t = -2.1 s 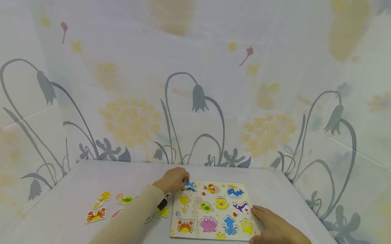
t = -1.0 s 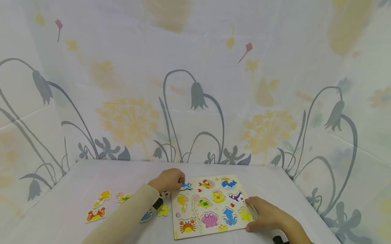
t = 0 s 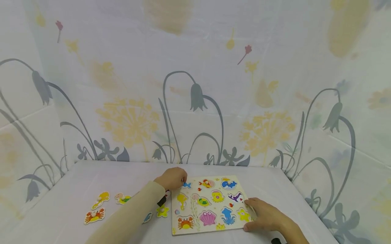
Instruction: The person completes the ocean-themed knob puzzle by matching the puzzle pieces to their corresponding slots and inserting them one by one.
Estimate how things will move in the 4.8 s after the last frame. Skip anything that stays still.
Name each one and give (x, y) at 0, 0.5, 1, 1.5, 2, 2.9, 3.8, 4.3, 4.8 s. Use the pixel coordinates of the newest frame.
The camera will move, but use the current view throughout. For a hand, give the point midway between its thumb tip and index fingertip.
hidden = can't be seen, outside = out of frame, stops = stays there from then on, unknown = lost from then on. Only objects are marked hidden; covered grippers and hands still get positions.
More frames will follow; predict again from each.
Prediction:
purple orca puzzle piece: (165, 196) (165, 196) (165, 196) (165, 196) (164, 194) (164, 194) (186, 191) (214, 194) (236, 195)
left hand: (185, 182) (187, 178) (180, 179) (168, 193) (166, 196) (167, 196) (188, 191) (215, 193) (233, 194)

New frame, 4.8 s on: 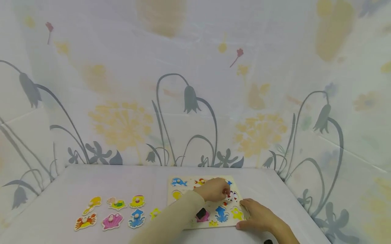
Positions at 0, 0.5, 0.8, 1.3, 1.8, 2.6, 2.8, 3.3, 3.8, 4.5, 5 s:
left hand: (227, 195) (232, 197) (234, 197) (235, 197) (234, 197) (230, 200) (223, 205) (193, 210) (168, 196) (147, 196) (144, 197)

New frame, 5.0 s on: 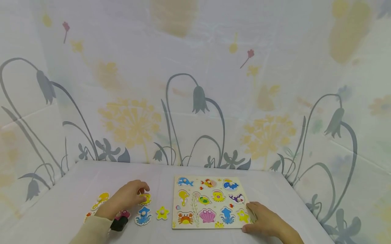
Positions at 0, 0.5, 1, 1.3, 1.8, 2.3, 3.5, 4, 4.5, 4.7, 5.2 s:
yellow octopus puzzle piece: (145, 199) (145, 199) (147, 197) (154, 195) (181, 198) (203, 201) (219, 196) stops
left hand: (150, 195) (149, 198) (150, 196) (158, 194) (185, 197) (205, 200) (220, 195) (221, 195) (221, 196) (218, 201) (197, 207)

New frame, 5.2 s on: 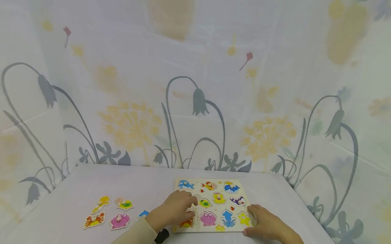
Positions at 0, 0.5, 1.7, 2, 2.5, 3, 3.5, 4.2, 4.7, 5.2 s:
green turtle puzzle piece: (125, 204) (125, 204) (125, 204) (125, 204) (125, 204) (126, 204) (135, 202) (171, 200) (193, 201) (202, 201)
left hand: (198, 210) (173, 212) (131, 200) (130, 203) (129, 203) (129, 203) (139, 202) (174, 199) (195, 200) (204, 200)

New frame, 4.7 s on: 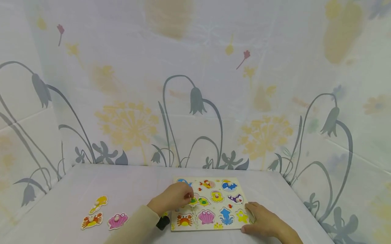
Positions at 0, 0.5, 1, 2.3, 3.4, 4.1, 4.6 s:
green turtle puzzle piece: (191, 200) (200, 200) stops
left hand: (193, 198) (202, 198) (204, 199) (196, 200) (149, 201) (121, 199) (111, 199)

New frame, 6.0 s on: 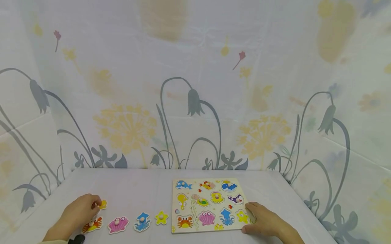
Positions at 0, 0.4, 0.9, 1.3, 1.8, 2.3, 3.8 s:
yellow seahorse puzzle piece: (100, 205) (100, 206) (108, 203) (130, 200) (162, 201) (178, 202) (182, 202)
left hand: (104, 206) (104, 206) (111, 202) (133, 202) (163, 202) (180, 203) (186, 201)

